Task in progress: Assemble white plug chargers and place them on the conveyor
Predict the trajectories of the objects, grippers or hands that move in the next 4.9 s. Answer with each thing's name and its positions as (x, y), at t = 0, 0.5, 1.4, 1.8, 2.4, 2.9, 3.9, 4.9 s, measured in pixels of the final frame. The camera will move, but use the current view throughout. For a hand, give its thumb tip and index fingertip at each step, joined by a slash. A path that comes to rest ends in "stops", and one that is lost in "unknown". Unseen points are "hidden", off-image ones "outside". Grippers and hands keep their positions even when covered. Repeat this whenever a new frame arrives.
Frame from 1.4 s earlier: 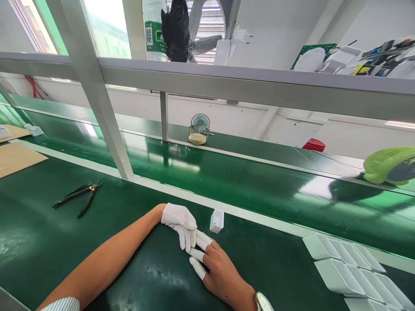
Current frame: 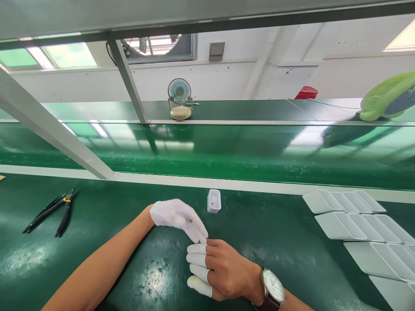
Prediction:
white charger shell: (214, 201) (214, 201) (214, 201) (218, 196) (225, 204) (225, 204) (202, 197) (203, 204)
left hand: (185, 220)/(203, 226) (189, 210)/(197, 212) (198, 197)/(198, 182) (225, 210)/(220, 184) (207, 205)/(207, 186) (218, 211)/(213, 183) (207, 205)/(204, 184) (205, 213)/(207, 193)
right hand: (189, 281)/(195, 276) (187, 286)/(196, 275) (186, 281)/(196, 273) (184, 279)/(199, 269) (184, 276)/(197, 267) (184, 273)/(193, 265) (185, 270)/(188, 260) (187, 266)/(184, 257)

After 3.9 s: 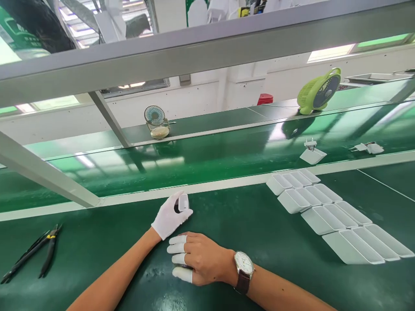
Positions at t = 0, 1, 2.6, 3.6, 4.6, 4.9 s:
circuit board with white plug cap: (370, 149) (370, 149) (370, 149) (265, 150) (209, 245) (189, 225)
left hand: (188, 209)/(184, 191) (188, 217)/(187, 199) (167, 192)/(172, 192) (167, 189)/(176, 190) (186, 216)/(180, 190) (186, 221)/(182, 198)

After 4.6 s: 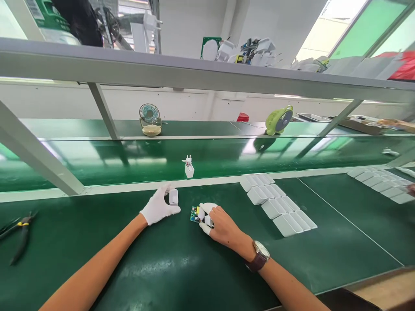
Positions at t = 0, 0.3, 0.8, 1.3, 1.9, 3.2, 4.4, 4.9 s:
white charger shell: (174, 197) (172, 198) (167, 214) (166, 216) (166, 217) (165, 216) (162, 210) (170, 210)
circuit board with white plug cap: (201, 217) (195, 193) (169, 205) (166, 203) (167, 203) (160, 199) (155, 197) (160, 195)
left hand: (177, 203)/(172, 182) (176, 208)/(174, 189) (172, 222)/(171, 199) (173, 225)/(171, 202) (175, 223)/(171, 203) (171, 212)/(173, 210) (161, 202)/(166, 202) (155, 198)/(162, 195)
right hand: (203, 221)/(199, 208) (199, 201)/(193, 185) (186, 218)/(180, 201) (184, 221)/(179, 200) (184, 221)/(178, 202) (180, 221)/(171, 213) (176, 216)/(166, 207) (179, 211)/(169, 205)

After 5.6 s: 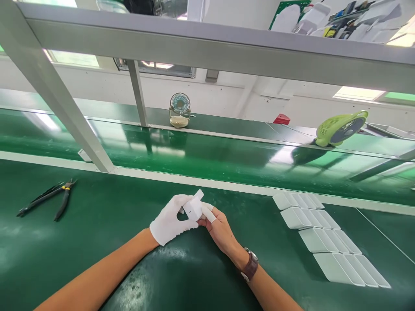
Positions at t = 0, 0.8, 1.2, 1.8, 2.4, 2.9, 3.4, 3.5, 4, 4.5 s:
white charger shell: (193, 210) (179, 208) (181, 207) (186, 206) (191, 205) (190, 206) (188, 206) (187, 205) (188, 213) (147, 159)
circuit board with white plug cap: (198, 196) (179, 205) (180, 205) (185, 203) (189, 202) (189, 204) (191, 191) (190, 190) (186, 208) (146, 154)
left hand: (194, 221)/(193, 197) (194, 219)/(194, 205) (194, 217)/(194, 205) (194, 218)/(195, 206) (194, 220)/(195, 208) (186, 201)/(193, 202) (194, 222)/(192, 196) (195, 222)/(192, 196) (191, 219)/(187, 207) (154, 160)/(150, 155)
right hand: (202, 204)/(192, 201) (195, 220)/(192, 210) (194, 221)/(193, 215) (193, 222)/(191, 210) (194, 220)/(191, 209) (193, 221)/(189, 207) (202, 203)/(194, 201) (202, 203)/(194, 201) (198, 214)/(197, 200) (194, 226)/(186, 215)

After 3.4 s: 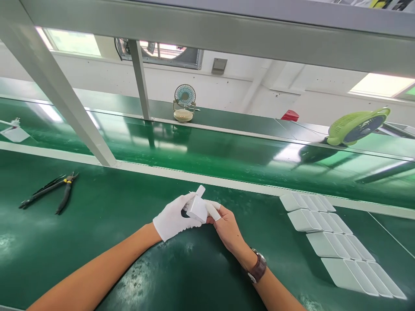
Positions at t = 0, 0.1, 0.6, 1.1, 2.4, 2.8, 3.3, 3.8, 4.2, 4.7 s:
white charger shell: (196, 210) (195, 210) (197, 217) (150, 154) (146, 113) stops
circuit board with white plug cap: (200, 193) (199, 192) (194, 211) (149, 149) (137, 107) (137, 107) (137, 107) hidden hidden hidden
left hand: (198, 221)/(196, 194) (198, 220)/(196, 194) (194, 217)/(190, 204) (157, 155)/(153, 150) (204, 185)/(205, 193) (207, 188)/(210, 199) (208, 194)/(210, 200) (207, 196)/(212, 199) (212, 203)/(219, 199) (213, 204)/(210, 208)
right hand: (207, 202)/(198, 199) (207, 202)/(198, 199) (202, 213)/(201, 199) (197, 225)/(190, 213) (205, 198)/(202, 210) (210, 194)/(203, 191) (209, 199)/(199, 189) (211, 195)/(199, 189) (211, 194)/(199, 188) (207, 200)/(198, 189)

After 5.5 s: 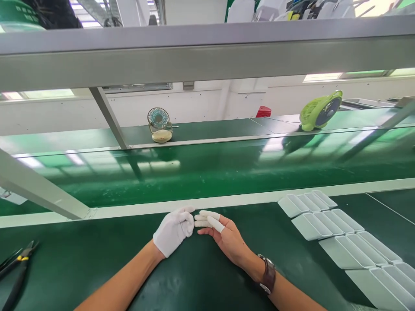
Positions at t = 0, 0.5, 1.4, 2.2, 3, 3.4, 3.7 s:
left hand: (189, 211)/(192, 208) (192, 215)/(196, 211) (193, 217)/(198, 213) stops
right hand: (207, 214)/(200, 212) (204, 220)/(199, 215) (201, 224)/(199, 219) (204, 221)/(200, 219) (211, 212)/(202, 219) (214, 209)/(202, 218) (205, 218)/(200, 222)

